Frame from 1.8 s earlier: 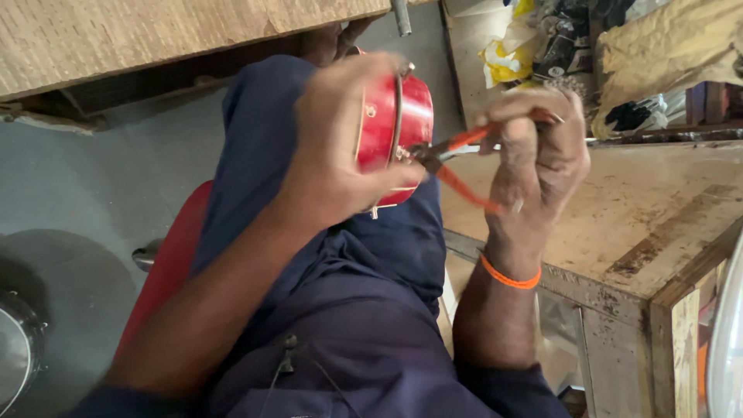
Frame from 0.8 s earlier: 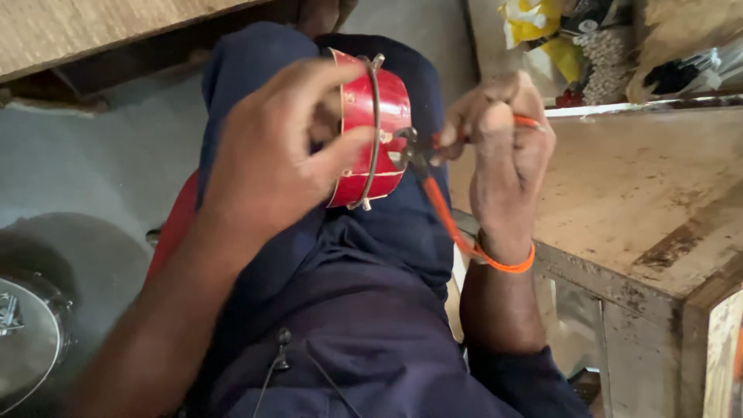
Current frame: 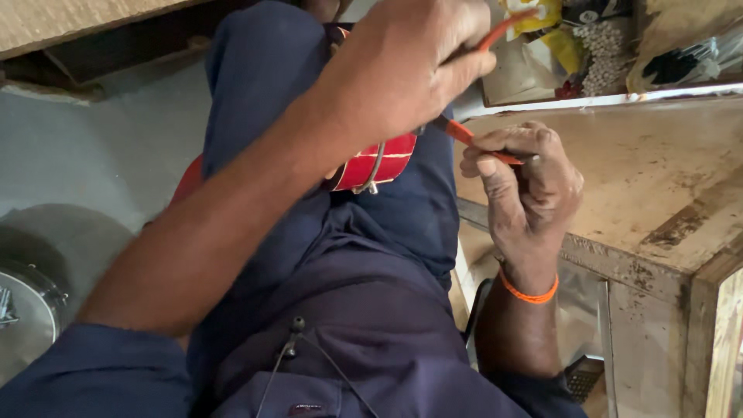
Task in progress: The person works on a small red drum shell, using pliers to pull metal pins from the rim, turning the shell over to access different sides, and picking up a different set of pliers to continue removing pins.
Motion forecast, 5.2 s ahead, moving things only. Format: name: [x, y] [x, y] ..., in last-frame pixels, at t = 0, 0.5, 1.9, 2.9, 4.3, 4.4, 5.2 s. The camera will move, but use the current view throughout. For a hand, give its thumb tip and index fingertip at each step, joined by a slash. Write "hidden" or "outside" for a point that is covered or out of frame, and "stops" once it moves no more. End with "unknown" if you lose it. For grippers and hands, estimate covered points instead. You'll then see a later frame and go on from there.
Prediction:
orange-handled pliers: [450, 111] [434, 117] [425, 111] [423, 109] [421, 98] stops
left hand: [483, 65]/[467, 40] [481, 67]/[476, 39] [462, 51]/[458, 28] [453, 66]/[428, 49] [423, 84]/[416, 69] [412, 87]/[410, 73] [392, 81]/[420, 66]
right hand: [474, 155]/[483, 147] [457, 173]/[465, 161] [455, 147]/[462, 145] [446, 143]/[458, 140] [514, 27]/[477, 25] [519, 23]/[476, 21] [527, 32]/[479, 37]

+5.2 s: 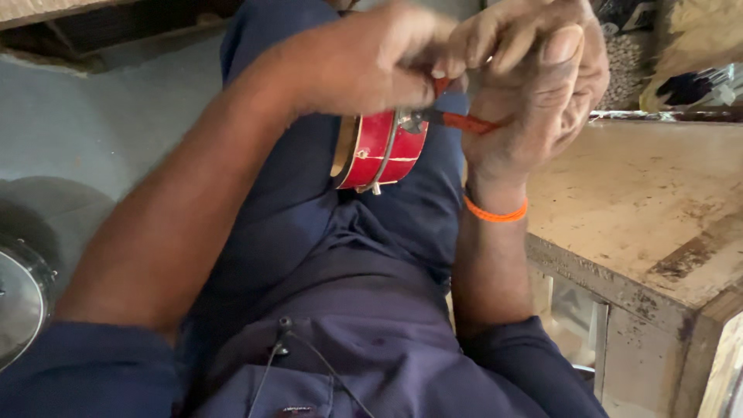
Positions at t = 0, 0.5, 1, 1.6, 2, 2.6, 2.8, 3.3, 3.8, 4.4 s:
small red drum shell: [381, 132] [393, 101] [400, 96] [399, 94] [391, 102] [387, 97] [386, 97] [385, 102] stops
orange-handled pliers: [448, 109] [453, 95] [463, 95] [472, 107] [463, 120] [454, 113] [447, 99] [466, 117] [457, 124] [461, 126]
left hand: [418, 83]/[447, 69] [396, 104]/[405, 110] [393, 55]/[426, 86] [389, 79]/[421, 96] [393, 88]/[421, 106] [387, 82]/[414, 100] [380, 71]/[409, 88] [376, 84]/[402, 96] [375, 86]/[403, 104] [378, 87]/[406, 104]
right hand: [579, 49]/[520, 47] [553, 22]/[488, 43] [540, 67]/[520, 42] [547, 82]/[560, 42] [533, 92]/[535, 68] [515, 92]/[527, 81] [493, 96]/[487, 71] [567, 120]/[527, 82] [528, 132]/[532, 52] [539, 146]/[546, 66]

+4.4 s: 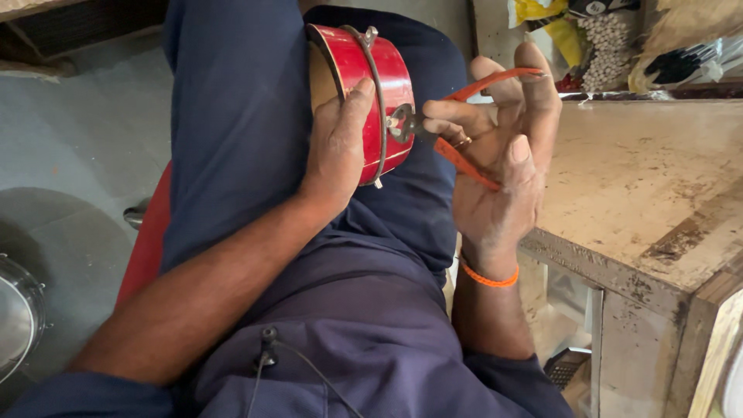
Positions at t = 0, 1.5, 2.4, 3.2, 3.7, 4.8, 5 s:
orange-handled pliers: [446, 125] [427, 121] [423, 113] [429, 112] [444, 129] stops
left hand: [359, 84]/[390, 100] [367, 83]/[392, 113] [364, 84]/[395, 104] [372, 90]/[387, 104] [368, 98]/[386, 98] stops
right hand: [524, 146]/[530, 60] [488, 140]/[522, 69] [501, 89]/[491, 75] [503, 108]/[479, 72] [506, 176]/[549, 80] [497, 136]/[539, 82] [495, 152]/[553, 89]

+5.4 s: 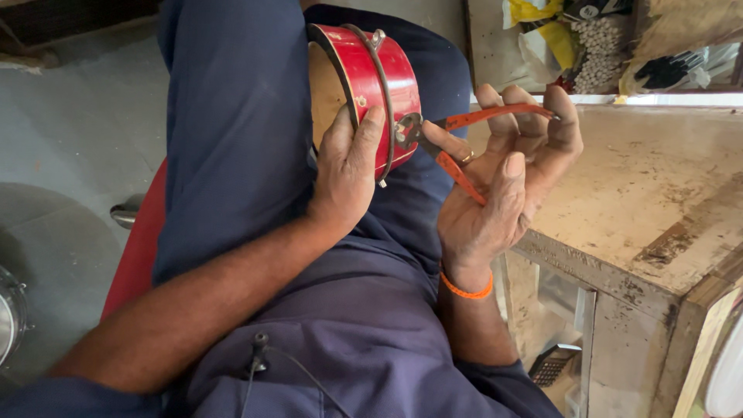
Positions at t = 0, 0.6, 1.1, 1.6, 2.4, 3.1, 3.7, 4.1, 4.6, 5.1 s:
small red drum shell: [366, 102] [365, 102] [365, 100] [368, 102] [365, 119] [363, 111] stops
orange-handled pliers: [450, 139] [448, 132] [448, 132] [445, 139] [432, 117] [445, 146] [442, 143] stops
left hand: [374, 111]/[391, 104] [379, 114]/[393, 105] [379, 114]/[393, 104] [383, 117]/[394, 108] [359, 101]/[380, 106] [359, 107]/[378, 109] [362, 105]/[381, 110] [369, 106]/[382, 109] [369, 110]/[383, 109] [369, 112]/[383, 109]
right hand: [516, 157]/[555, 103] [515, 136]/[513, 83] [516, 137]/[527, 78] [490, 124]/[493, 93] [484, 102]/[444, 88] [533, 149]/[528, 98] [520, 166]/[529, 111] [535, 175]/[534, 117] [515, 191]/[545, 115] [517, 186]/[536, 109]

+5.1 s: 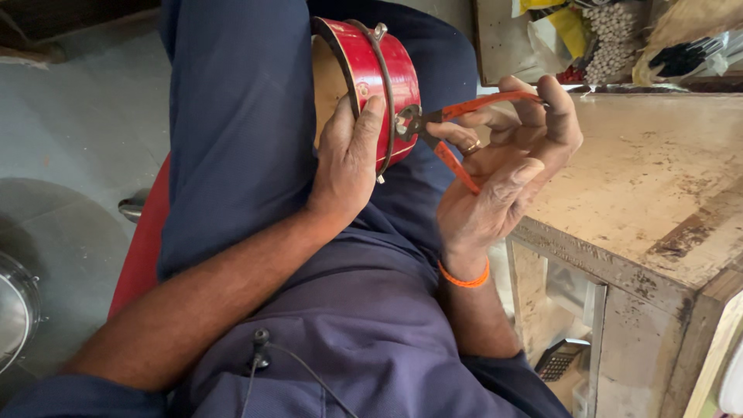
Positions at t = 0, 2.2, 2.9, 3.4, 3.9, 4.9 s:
small red drum shell: [367, 95] hidden [413, 138] stops
orange-handled pliers: [446, 130] [458, 162] [504, 145] [501, 123] [468, 128] [473, 125]
right hand: [529, 174]/[550, 93] [490, 105]/[471, 92] [607, 132]/[570, 108] [476, 154]/[498, 141] [447, 154]/[470, 138] [450, 143]/[472, 131]

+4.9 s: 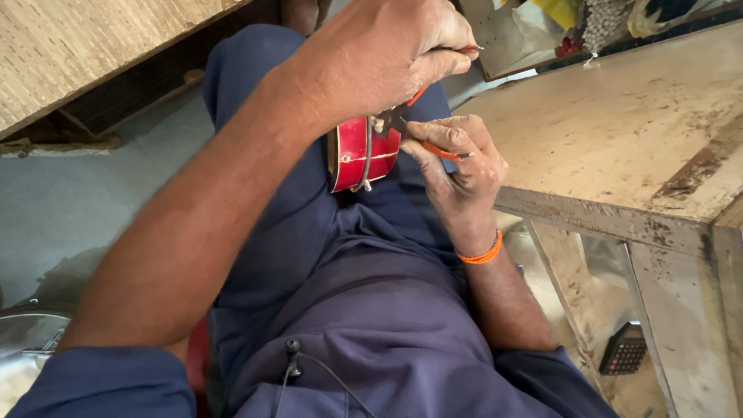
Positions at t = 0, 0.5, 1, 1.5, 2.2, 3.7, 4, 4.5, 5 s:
small red drum shell: [365, 142] [365, 142] [365, 142] [365, 142] [365, 142] [355, 129] [352, 109] [329, 84] [322, 80]
orange-handled pliers: [416, 118] [409, 119] [410, 117] [433, 128] [428, 116] [490, 133] [473, 105] [437, 97] [420, 97]
left hand: [460, 66]/[463, 48] [461, 64]/[470, 48] [460, 65]/[471, 50] [452, 183]/[479, 52] [422, 137]/[417, 113] [353, 97]/[367, 101] [342, 90]/[367, 94] [345, 91]/[364, 89] [344, 93]/[361, 89]
right hand: [404, 140]/[416, 124] [399, 142]/[411, 127] [395, 136]/[408, 125] [417, 133]/[431, 130] [496, 87]/[526, 25] [575, 89]/[549, 66] [585, 85]/[546, 27] [534, 98]/[514, 29] [517, 99]/[505, 19]

